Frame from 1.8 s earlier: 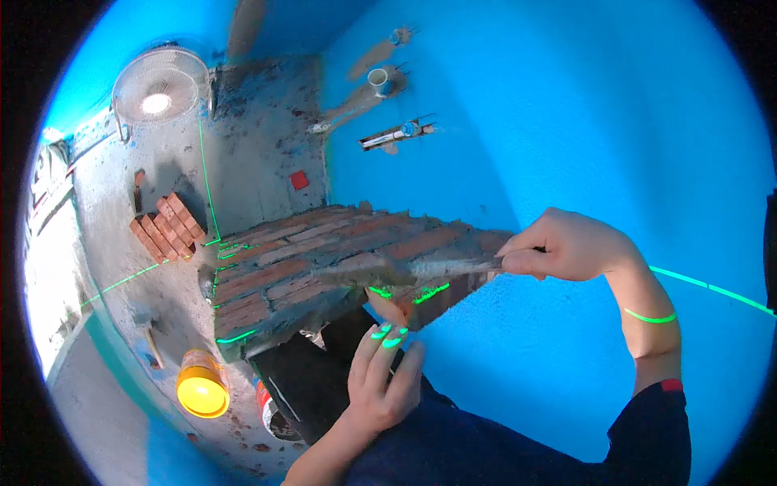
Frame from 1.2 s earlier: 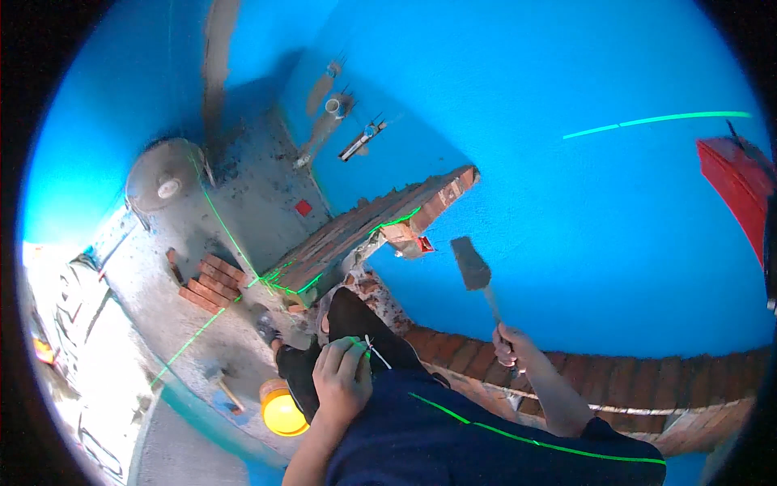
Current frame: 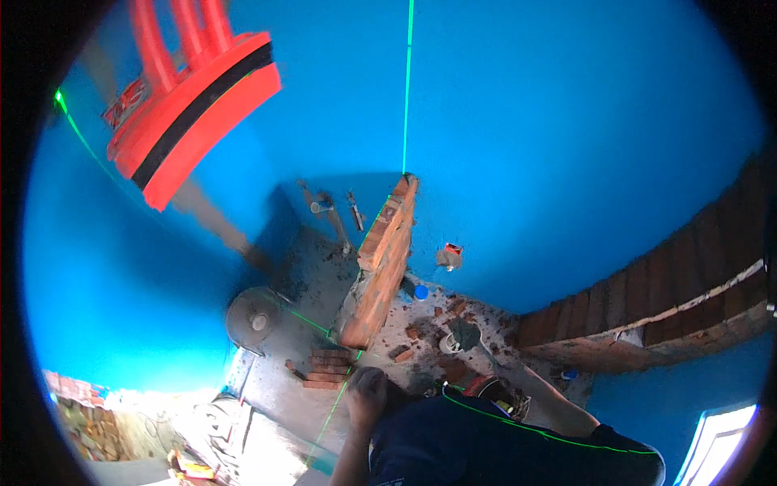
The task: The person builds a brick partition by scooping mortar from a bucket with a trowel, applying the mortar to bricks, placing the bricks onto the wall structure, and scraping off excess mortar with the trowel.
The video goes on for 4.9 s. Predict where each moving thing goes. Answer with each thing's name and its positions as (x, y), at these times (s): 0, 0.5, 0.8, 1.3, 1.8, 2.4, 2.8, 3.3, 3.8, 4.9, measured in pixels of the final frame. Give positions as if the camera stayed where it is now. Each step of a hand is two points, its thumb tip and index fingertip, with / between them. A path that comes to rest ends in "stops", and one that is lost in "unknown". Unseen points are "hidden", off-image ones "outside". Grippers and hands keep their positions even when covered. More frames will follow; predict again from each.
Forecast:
steel brick trowel: (476, 344) (444, 295) (412, 293) (381, 295) (393, 280) (388, 269) (395, 260) (403, 245) (403, 242) (464, 374)
left hand: (383, 377)/(381, 376) (363, 403)/(360, 406) (339, 398)/(335, 398) (299, 365)/(296, 363) (300, 356)/(298, 354) (369, 266)/(357, 243) (364, 265)/(358, 247) (367, 265)/(359, 247) (363, 264)/(358, 246) (278, 358)/(274, 362)
right hand: (493, 368)/(497, 378) (451, 328)/(450, 346) (404, 324)/(398, 341) (367, 320)/(360, 338) (378, 308)/(370, 322) (373, 295)/(364, 310) (381, 283)/(372, 298) (392, 266)/(380, 280) (393, 267)/(382, 282) (464, 385)/(456, 401)

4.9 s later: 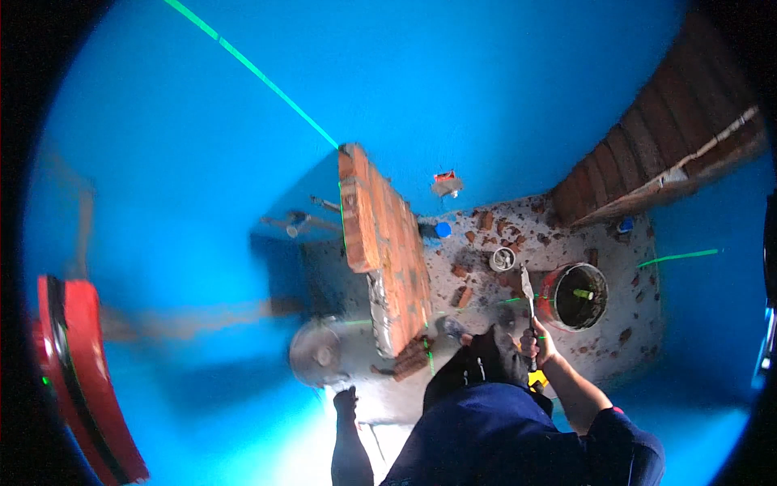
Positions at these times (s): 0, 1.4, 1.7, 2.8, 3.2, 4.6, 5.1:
steel brick trowel: (529, 304) (508, 284) (519, 289) (511, 293) (519, 294) (554, 293) (569, 298)
red clay brick: hidden hidden hidden (433, 376) (440, 399) (441, 371) (463, 354)
left hand: (356, 387)/(355, 394) (405, 379)/(393, 373) (401, 368)/(400, 363) (434, 381)/(429, 379) (443, 409)/(439, 401) (447, 373)/(430, 365) (464, 365)/(446, 353)
right hand: (535, 315)/(537, 336) (531, 314)/(532, 321) (532, 319)/(535, 325) (526, 312)/(532, 316) (530, 308)/(535, 314) (562, 292)/(562, 288) (581, 295)/(587, 291)

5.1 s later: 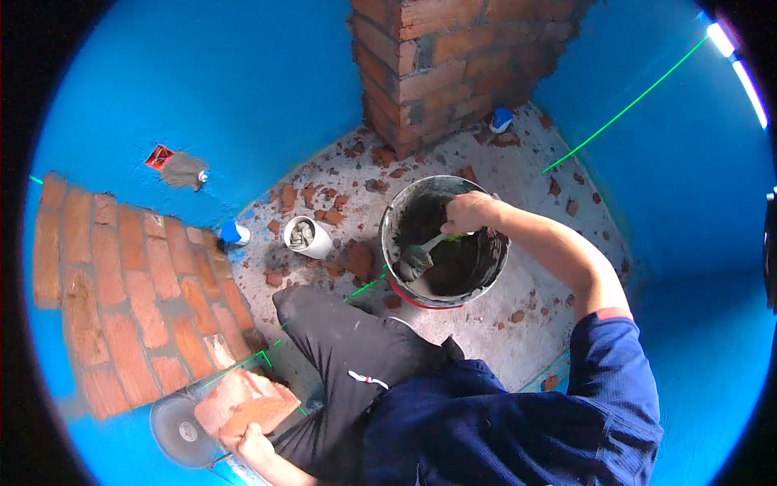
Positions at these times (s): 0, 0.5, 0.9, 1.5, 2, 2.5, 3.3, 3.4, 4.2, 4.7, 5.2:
steel brick trowel: (427, 248) (473, 223) (426, 254) (461, 267) (446, 297) (502, 230) (456, 255) (461, 238) (490, 305) (481, 264) (431, 279)
red clay brick: (248, 407) (342, 335) (391, 337) (356, 335) (375, 319) (359, 254) (335, 245) (330, 245) (306, 265) (334, 256) (314, 261)
left hand: (250, 426)/(220, 410) (330, 370)/(316, 320) (365, 375)/(360, 284) (329, 362)/(339, 286) (345, 345)/(352, 265) (360, 299)/(319, 253) (337, 273)/(299, 253) (333, 276)/(294, 255) (321, 289)/(279, 267) (345, 284)/(300, 271) (329, 289)/(283, 283)
right hand: (446, 231)/(458, 223) (534, 250)/(540, 271) (493, 287)/(486, 279) (527, 289)/(526, 274) (497, 319)/(498, 304) (521, 330)/(518, 304) (492, 327)/(493, 301) (497, 321)/(498, 293) (525, 347)/(522, 330) (510, 339)/(511, 319) (482, 340)/(477, 318)

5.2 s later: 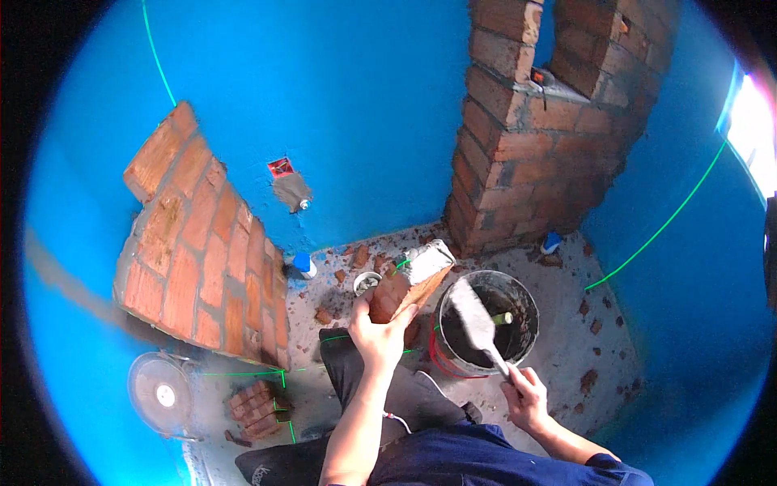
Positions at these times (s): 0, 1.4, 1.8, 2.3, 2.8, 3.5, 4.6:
steel brick trowel: (480, 328) (475, 315) (463, 319) (507, 361) (538, 400) (538, 369) (414, 236)
red clay brick: (410, 283) (387, 345) (378, 313) (329, 317) (284, 333) (261, 374) (88, 256)
left hand: (414, 306)/(380, 292) (376, 355)/(357, 318) (376, 335)/(353, 301) (329, 330)/(300, 307) (273, 342)/(260, 326) (256, 401)/(227, 383) (84, 261)/(81, 253)
right hand: (505, 384)/(506, 363) (540, 354)/(533, 334) (520, 375)/(519, 351) (531, 400)/(531, 390) (557, 433)/(557, 426) (551, 395)/(547, 411) (436, 279)/(445, 312)

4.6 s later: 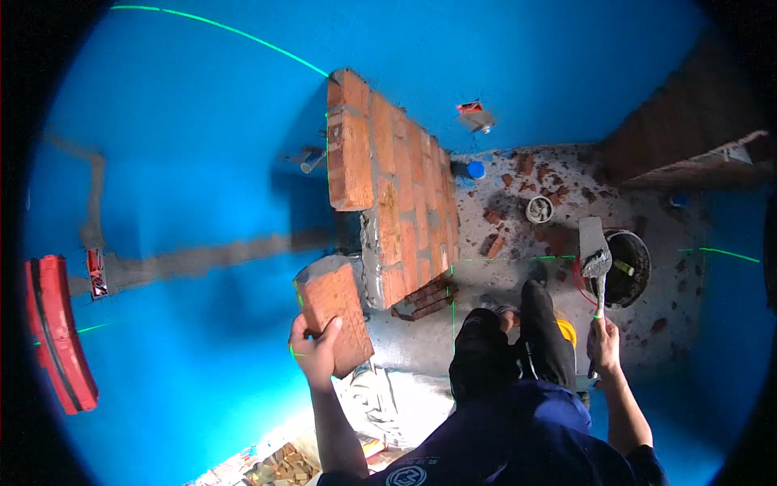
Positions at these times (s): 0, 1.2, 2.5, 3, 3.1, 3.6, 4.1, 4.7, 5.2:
steel brick trowel: (597, 265) (617, 348) (605, 344) (605, 342) (604, 342) (613, 347) (639, 301) (601, 279) (590, 278)
red clay brick: (334, 313) (356, 253) (358, 249) (355, 255) (351, 261) (401, 312) (488, 301) (510, 304) (518, 299)
left hand: (337, 323)/(320, 312) (362, 255)/(336, 246) (367, 257)/(338, 248) (364, 260)/(339, 254) (358, 266)/(336, 257) (401, 326)/(384, 298) (484, 325)/(468, 298) (506, 317)/(495, 298) (510, 311)/(506, 288)
right hand: (600, 311)/(596, 331) (596, 391)/(583, 406) (584, 387)/(571, 402) unknown

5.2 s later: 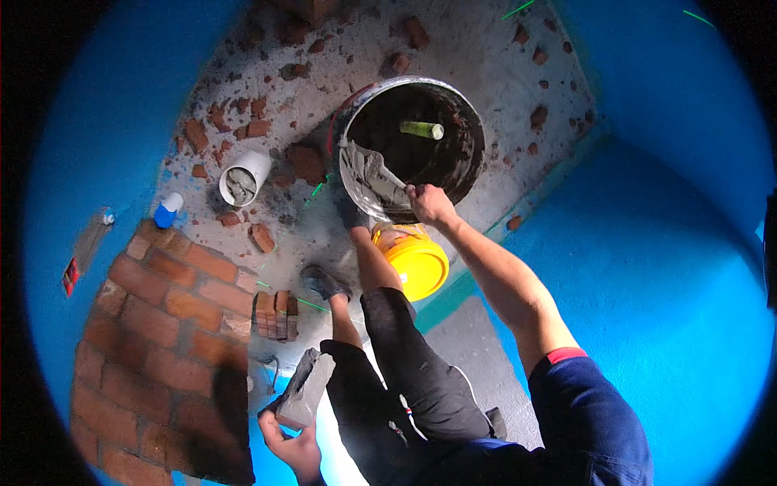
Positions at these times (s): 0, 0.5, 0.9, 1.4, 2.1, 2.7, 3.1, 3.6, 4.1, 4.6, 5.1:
steel brick trowel: (382, 180) (443, 218) outside outside hidden hidden outside (297, 466) (302, 437) (331, 450) (353, 438)
red clay brick: (305, 389) (337, 434) outside outside hidden hidden hidden outside outside outside outside
left hand: (311, 418)/(280, 408) (311, 462)/(293, 430) outside unknown
right hand: (408, 186)/(417, 199) (489, 282)/(484, 288) outside outside outside unknown

